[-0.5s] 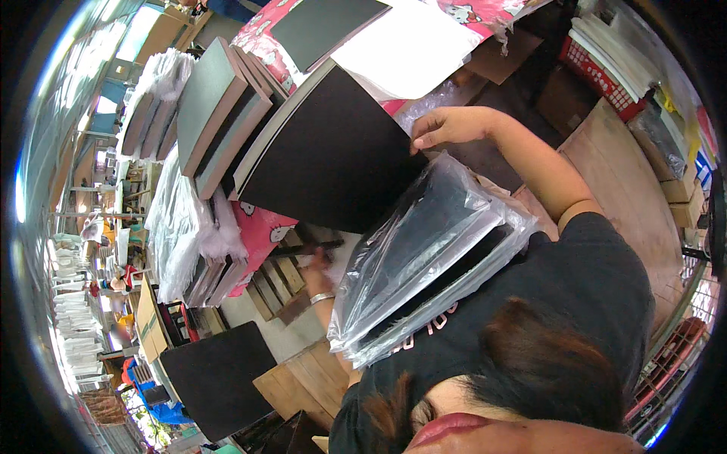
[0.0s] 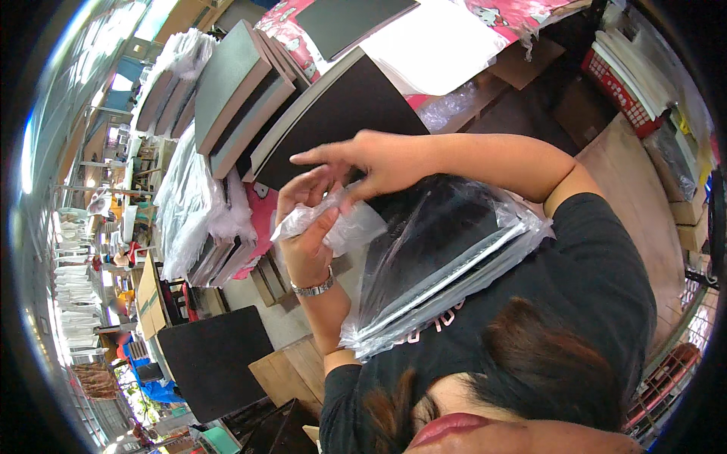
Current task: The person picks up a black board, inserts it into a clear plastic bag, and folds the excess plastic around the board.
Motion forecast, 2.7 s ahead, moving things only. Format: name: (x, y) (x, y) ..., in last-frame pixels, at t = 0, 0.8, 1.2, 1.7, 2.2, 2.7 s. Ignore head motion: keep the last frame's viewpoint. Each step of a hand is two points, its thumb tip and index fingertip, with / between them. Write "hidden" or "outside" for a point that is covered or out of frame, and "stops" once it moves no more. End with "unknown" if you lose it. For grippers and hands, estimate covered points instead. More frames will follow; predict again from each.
clear plastic bag: (335, 224) (367, 202) (346, 183) (345, 179) (367, 207) (343, 206)
left hand: (338, 213)/(311, 176) (341, 164)/(332, 153) (313, 159)/(310, 157) (316, 155)/(301, 168) (306, 234)/(315, 216) (306, 258)/(309, 236)
right hand: (352, 203)/(307, 166) (315, 151)/(315, 136) (336, 134)/(344, 133) (322, 126)/(329, 125) (378, 155)/(374, 164) (394, 123)/(398, 138)

